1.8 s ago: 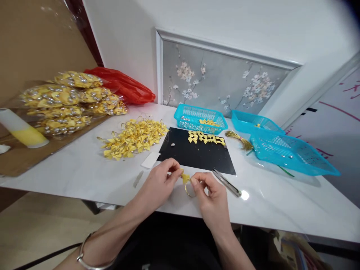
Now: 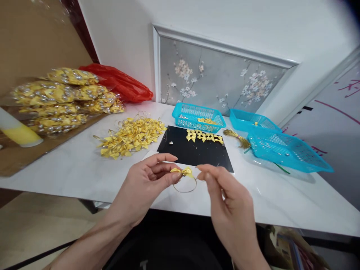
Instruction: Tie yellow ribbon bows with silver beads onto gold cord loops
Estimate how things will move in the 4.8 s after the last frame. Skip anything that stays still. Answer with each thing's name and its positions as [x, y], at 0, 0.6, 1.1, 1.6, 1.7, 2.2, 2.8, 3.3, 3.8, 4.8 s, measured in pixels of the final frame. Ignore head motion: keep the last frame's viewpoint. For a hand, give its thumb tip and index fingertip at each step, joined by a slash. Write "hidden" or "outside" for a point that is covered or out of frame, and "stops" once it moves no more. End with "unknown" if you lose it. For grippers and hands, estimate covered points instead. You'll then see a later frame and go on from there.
left hand: [183, 173]/[178, 161] [185, 179]/[182, 168] [181, 171]/[171, 169] [181, 174]/[171, 171] [181, 174]/[171, 171] [181, 175]/[171, 171] [181, 178]/[171, 174] [178, 180]/[172, 171] [180, 180]/[171, 174] [181, 181]/[170, 177]
right hand: [208, 176]/[196, 171] [184, 171]/[168, 171] [191, 187]/[177, 192] [196, 184]/[187, 182] [196, 184]/[187, 182] [196, 185]/[187, 182] [198, 183]/[188, 182] [199, 179]/[187, 178] [196, 179]/[186, 180] [194, 180]/[184, 185]

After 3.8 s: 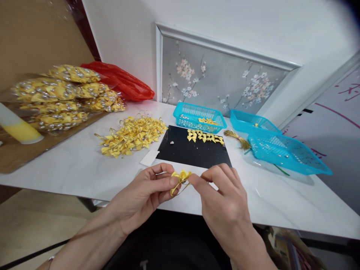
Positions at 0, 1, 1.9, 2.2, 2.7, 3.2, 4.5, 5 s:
yellow ribbon bow with gold cord loop and bead: [182, 178] [182, 178] [184, 178] [184, 178] [184, 179] [178, 184] [183, 183] [186, 188]
left hand: [182, 179]/[173, 173] [183, 181]/[172, 176] [181, 182]/[184, 189] [181, 181]/[181, 180] [183, 182]/[180, 179] [185, 181]/[183, 181] [186, 183]/[181, 184] [178, 189]/[189, 192]
right hand: [199, 179]/[189, 179] [196, 180]/[186, 184] [197, 185]/[184, 186] [198, 186]/[183, 184] [193, 181]/[186, 184] [193, 183]/[181, 183] [194, 181]/[189, 180] [193, 185]/[195, 196]

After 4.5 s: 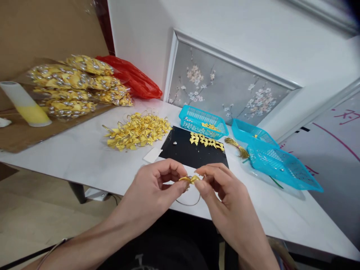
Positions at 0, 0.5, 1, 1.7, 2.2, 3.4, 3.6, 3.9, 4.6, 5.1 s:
left hand: [192, 180]/[188, 181] [184, 185]/[194, 189] [184, 181]/[194, 184] [187, 178]/[189, 191] [189, 175]/[190, 185] [190, 170]/[183, 184] [192, 172]/[181, 186] [191, 174]/[181, 188] [190, 176]/[177, 191] [188, 178]/[177, 189]
right hand: [200, 179]/[195, 178] [198, 184]/[199, 193] [198, 183]/[200, 193] [200, 180]/[201, 191] [217, 183]/[213, 166] [199, 187]/[189, 188] [200, 186]/[189, 186] [202, 183]/[190, 183] stops

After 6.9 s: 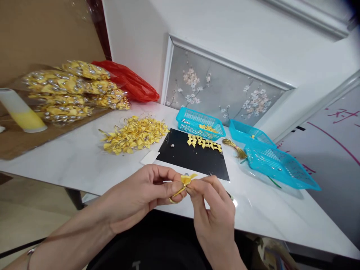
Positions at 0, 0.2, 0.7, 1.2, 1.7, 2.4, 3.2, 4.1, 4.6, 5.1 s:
left hand: [187, 187]/[185, 196] [189, 186]/[185, 198] [187, 184]/[186, 190] [187, 187]/[187, 191] [185, 191]/[185, 193] [186, 183]/[183, 195] [181, 178]/[185, 187] [179, 177]/[183, 184] [182, 178]/[187, 181] [179, 178]/[188, 185]
right hand: [196, 186]/[185, 189] [197, 189]/[185, 191] [198, 190]/[184, 183] [198, 188]/[184, 185] [198, 189]/[186, 188] [200, 185]/[196, 178] [198, 181]/[188, 181] [210, 181]/[205, 179] [193, 179]/[188, 181] [199, 176]/[199, 172]

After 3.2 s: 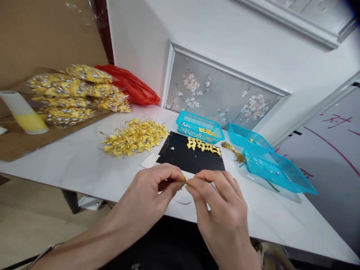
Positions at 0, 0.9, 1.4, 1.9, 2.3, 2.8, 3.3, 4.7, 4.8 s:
yellow ribbon bow with gold cord loop and bead: [186, 182] [188, 183] [192, 180] [188, 183] [183, 188] [189, 188] [184, 185] [182, 194] [182, 194]
left hand: [182, 180]/[187, 189] [181, 180]/[184, 186] [183, 181]/[188, 183] [181, 180]/[189, 187] [180, 186]/[191, 195] [189, 191]/[191, 202] [185, 195]/[186, 198] [180, 195]/[181, 203] [181, 195]/[181, 203]
right hand: [199, 184]/[189, 183] [211, 183]/[206, 181] [194, 182]/[189, 184] [200, 179]/[200, 175] [199, 177]/[191, 181] [176, 208]/[164, 222] [181, 204]/[172, 202] [191, 188]/[184, 192] [191, 188]/[184, 191]

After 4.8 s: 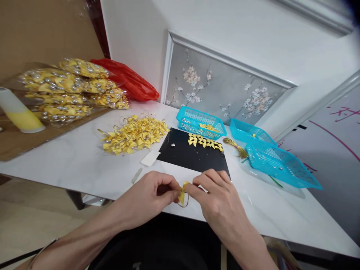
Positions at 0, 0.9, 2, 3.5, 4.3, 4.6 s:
yellow ribbon bow with gold cord loop and bead: [183, 193] [181, 182] [180, 187] [185, 184] [185, 186] [182, 185]
left hand: [182, 193]/[183, 202] [181, 190]/[184, 197] [175, 190]/[177, 199] [177, 190]/[190, 198] [183, 184]/[183, 209] [184, 192]/[187, 200]
right hand: [192, 186]/[185, 189] [191, 198]/[174, 193] [195, 180]/[191, 185] [204, 176]/[202, 182] [173, 213]/[154, 225] [187, 196]/[175, 198]

